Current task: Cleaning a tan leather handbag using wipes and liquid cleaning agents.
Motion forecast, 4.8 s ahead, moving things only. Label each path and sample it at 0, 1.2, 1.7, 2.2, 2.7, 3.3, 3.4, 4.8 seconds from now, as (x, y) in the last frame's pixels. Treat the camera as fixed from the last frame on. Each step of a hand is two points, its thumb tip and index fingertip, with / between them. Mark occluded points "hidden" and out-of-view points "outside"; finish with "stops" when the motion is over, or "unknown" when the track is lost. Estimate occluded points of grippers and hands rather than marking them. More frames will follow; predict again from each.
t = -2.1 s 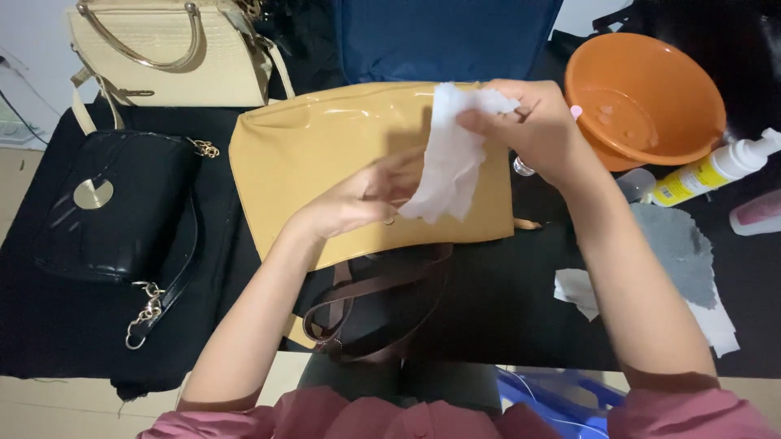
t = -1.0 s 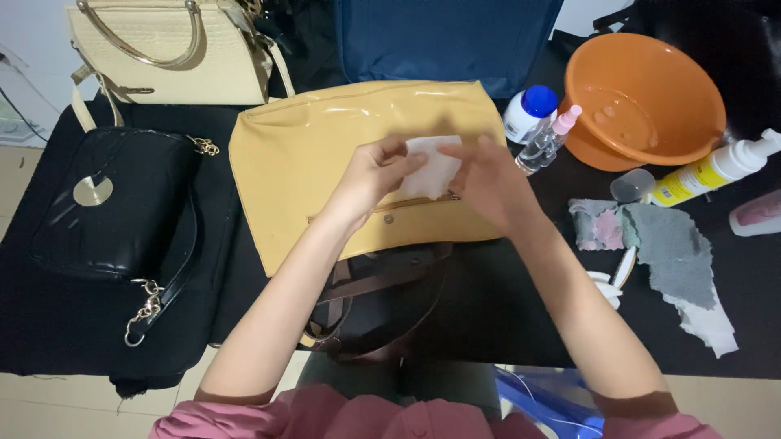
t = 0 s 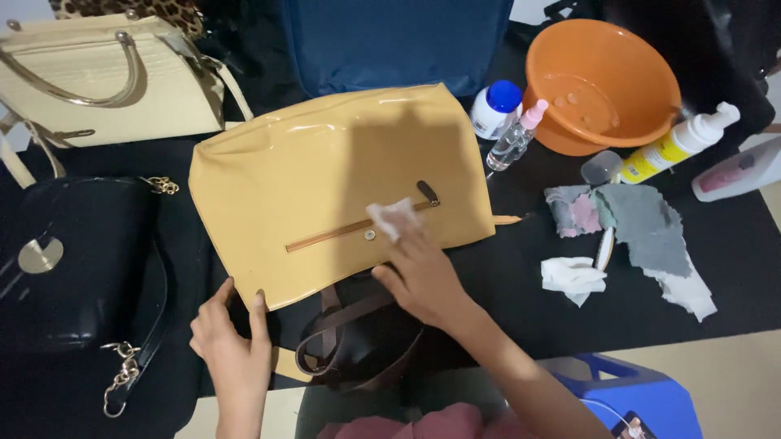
white cleaning wipe: (393, 218) (484, 194) (481, 191) (469, 211) (474, 217) (436, 227) (450, 220) (512, 281)
left hand: (258, 299)/(234, 281) (261, 296)/(229, 276) (261, 296)/(230, 276) (253, 298)/(242, 300) (255, 297)/(245, 304) (255, 299)/(245, 306) (256, 298)/(246, 306) (239, 305)/(247, 310)
right hand: (375, 268)/(376, 241) (456, 238)/(464, 205) (463, 228)/(465, 214) (461, 249)/(447, 213) (470, 253)/(455, 226) (440, 268)/(418, 236) (447, 260)/(429, 228) (625, 179)/(537, 246)

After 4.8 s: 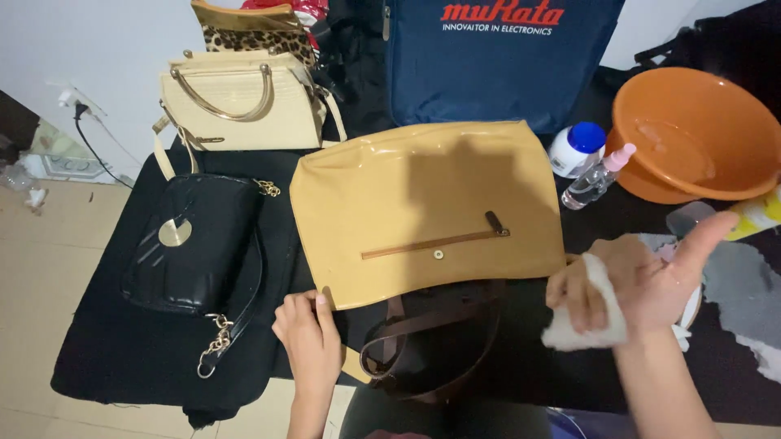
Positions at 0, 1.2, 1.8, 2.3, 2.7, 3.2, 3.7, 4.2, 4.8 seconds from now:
white cleaning wipe: (587, 311) (331, 281) (317, 215) (307, 195) (295, 203) (344, 188) (361, 242) (393, 273) (379, 271)
left hand: (319, 297)/(322, 303) (318, 297)/(323, 301) (332, 294)/(323, 299) (341, 296)/(321, 299) (342, 295)/(322, 303) (342, 295)/(322, 302) (330, 292)/(324, 301) (330, 291)/(325, 303) (336, 292)/(325, 302)
right hand: (720, 226)/(619, 278) (351, 340)/(321, 298) (325, 254)/(333, 249) (315, 235)/(302, 209) (299, 237)/(282, 214) (343, 221)/(329, 206) (366, 264)/(348, 259) (395, 333)/(377, 294) (361, 343)/(370, 277)

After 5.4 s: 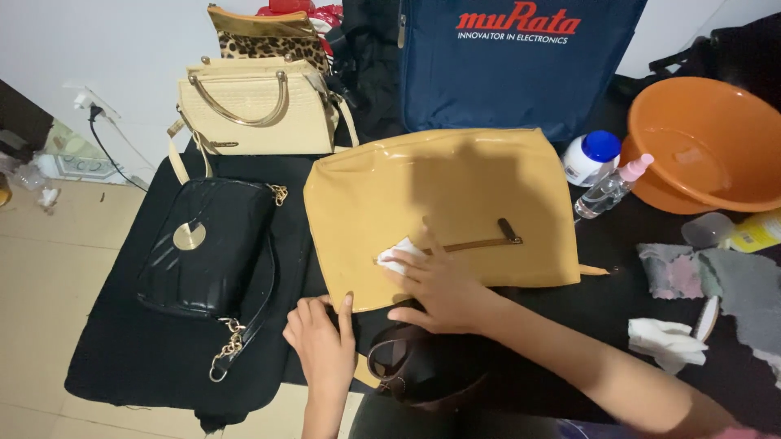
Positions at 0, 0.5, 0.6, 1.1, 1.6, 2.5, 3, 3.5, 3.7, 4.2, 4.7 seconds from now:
white cleaning wipe: (398, 256) (393, 256) (380, 260) (479, 245) (420, 255) (546, 257) (563, 232) (546, 230) (526, 195) (458, 196) (460, 173)
right hand: (389, 317)/(384, 270) (369, 307)/(372, 268) (360, 316)/(360, 269) (460, 289)/(459, 250) (404, 302)/(406, 261) (503, 292)/(518, 252) (532, 269)/(542, 249) (532, 248)/(527, 232) (510, 220)/(501, 210) (458, 221)/(450, 191) (446, 202)/(443, 184)

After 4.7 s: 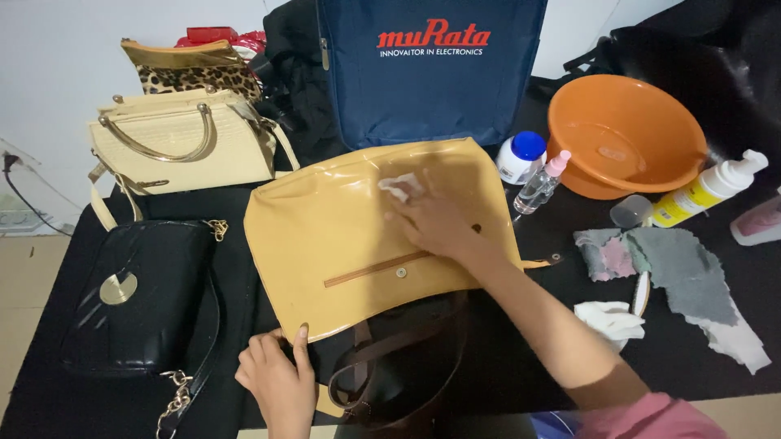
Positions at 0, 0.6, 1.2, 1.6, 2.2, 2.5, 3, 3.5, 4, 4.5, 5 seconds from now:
white cleaning wipe: (400, 187) (427, 164) (290, 241) (267, 261) (271, 280) (248, 272) (280, 282) (268, 267) (301, 301) (403, 284) (286, 259)
left hand: (302, 332)/(288, 344) (303, 332)/(289, 347) (304, 332)/(288, 345) (303, 332)/(288, 345) (306, 332)/(293, 347) (304, 329)/(294, 341) (300, 329)/(293, 345) (283, 344)/(292, 343) (282, 341)/(294, 340) (301, 334)/(294, 345) (285, 338)/(295, 345)
right hand: (390, 217)/(386, 199) (412, 204)/(406, 166) (287, 276)/(280, 250) (278, 294)/(261, 272) (286, 306)/(274, 302) (266, 293)/(241, 292) (299, 254)/(277, 279) (287, 305)/(271, 297) (323, 354)/(296, 322) (423, 328)/(389, 303) (300, 300)/(289, 288)

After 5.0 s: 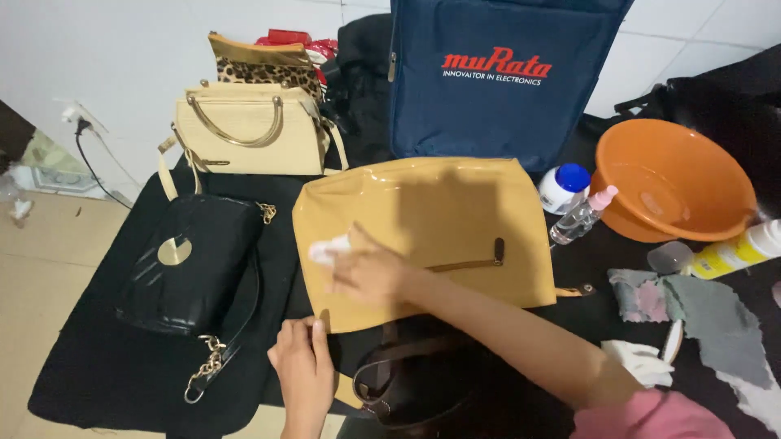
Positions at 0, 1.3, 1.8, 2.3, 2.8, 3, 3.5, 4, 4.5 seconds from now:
white cleaning wipe: (328, 250) (497, 163) (514, 155) (476, 180) (376, 235) (399, 219) (392, 203) (402, 204) (410, 200)
left hand: (317, 324)/(323, 333) (349, 326)/(315, 331) stops
right hand: (335, 290)/(325, 277) (461, 194)/(473, 162) (476, 185)/(496, 152) (454, 205)/(464, 179) (371, 270)/(364, 269) (392, 250)/(383, 231) (384, 237)/(375, 217) (406, 212)/(398, 202) (401, 238)/(390, 209)

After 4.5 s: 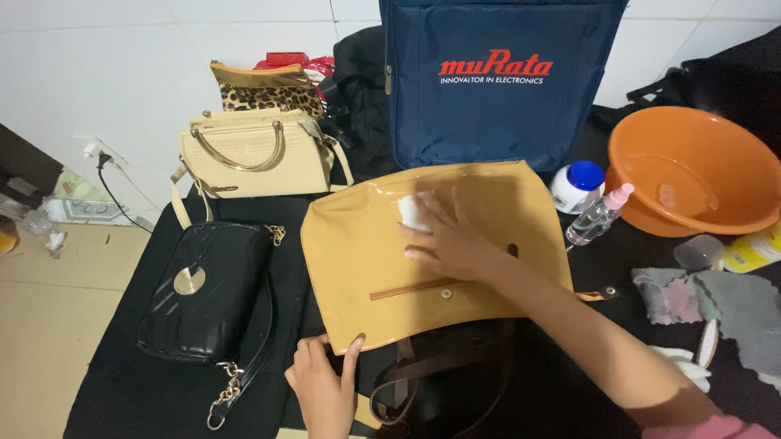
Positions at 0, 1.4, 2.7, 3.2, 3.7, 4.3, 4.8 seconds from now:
white cleaning wipe: (415, 212) (362, 225) (531, 176) (529, 179) (525, 222) (440, 289) (568, 284)
right hand: (408, 252)/(396, 223) (360, 265)/(361, 251) (473, 207)/(514, 178) (473, 206)/(512, 200) (504, 259)/(503, 226) (409, 343)/(420, 306) (540, 318)/(539, 284)

